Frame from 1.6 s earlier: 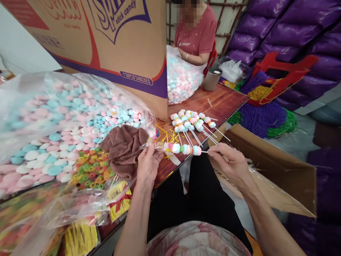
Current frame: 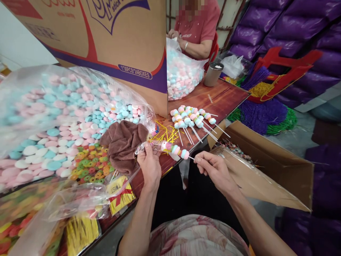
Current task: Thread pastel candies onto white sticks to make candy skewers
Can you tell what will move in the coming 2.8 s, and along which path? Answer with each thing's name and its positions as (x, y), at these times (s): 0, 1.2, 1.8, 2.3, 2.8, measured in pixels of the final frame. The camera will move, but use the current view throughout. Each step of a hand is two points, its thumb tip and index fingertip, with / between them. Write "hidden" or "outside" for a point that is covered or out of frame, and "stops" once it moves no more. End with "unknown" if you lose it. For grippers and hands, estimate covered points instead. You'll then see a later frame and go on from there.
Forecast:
clear printed plastic candy sleeve: (151, 147) (150, 138) (156, 139) (162, 139) (159, 144)
pastel candy skewer on white stick: (176, 151) (172, 152) (170, 151) (170, 148) (165, 151)
left hand: (150, 140)/(152, 144) (162, 141)/(164, 144) (167, 143)/(169, 144) (161, 139)/(169, 142) (165, 141)/(169, 145)
right hand: (196, 158)/(197, 167) (188, 164)/(186, 170) (183, 162)/(183, 168) (182, 160)/(179, 164) (176, 163)/(177, 172)

